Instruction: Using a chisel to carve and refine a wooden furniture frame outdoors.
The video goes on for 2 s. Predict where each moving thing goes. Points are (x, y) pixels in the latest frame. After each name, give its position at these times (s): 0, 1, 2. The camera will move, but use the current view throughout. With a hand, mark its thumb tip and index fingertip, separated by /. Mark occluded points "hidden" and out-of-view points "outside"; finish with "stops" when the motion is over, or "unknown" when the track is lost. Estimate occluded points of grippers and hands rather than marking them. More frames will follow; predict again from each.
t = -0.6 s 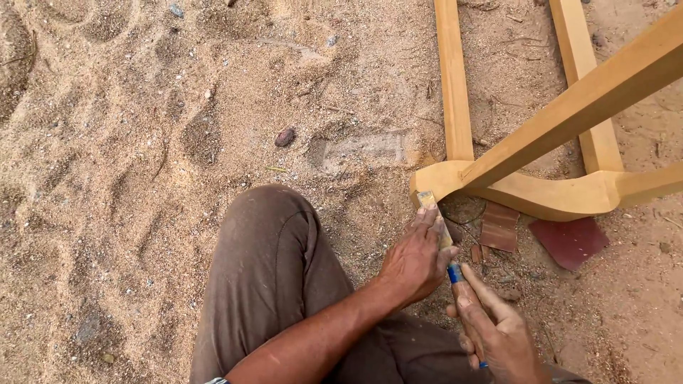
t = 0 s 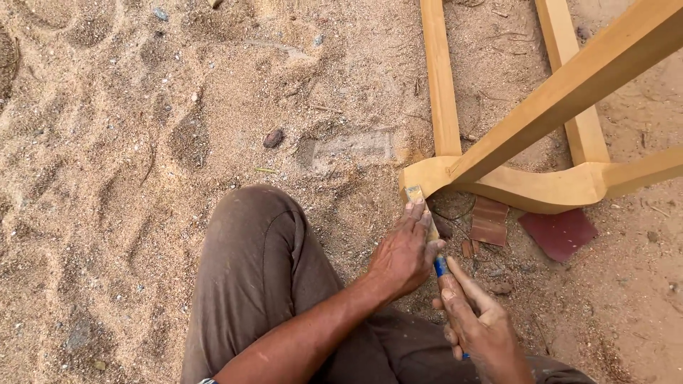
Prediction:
left hand: (440, 241)/(423, 211) (433, 231)/(424, 203) (437, 258)/(426, 246)
right hand: (444, 285)/(451, 261) (426, 280)/(437, 255) (428, 284)/(441, 260)

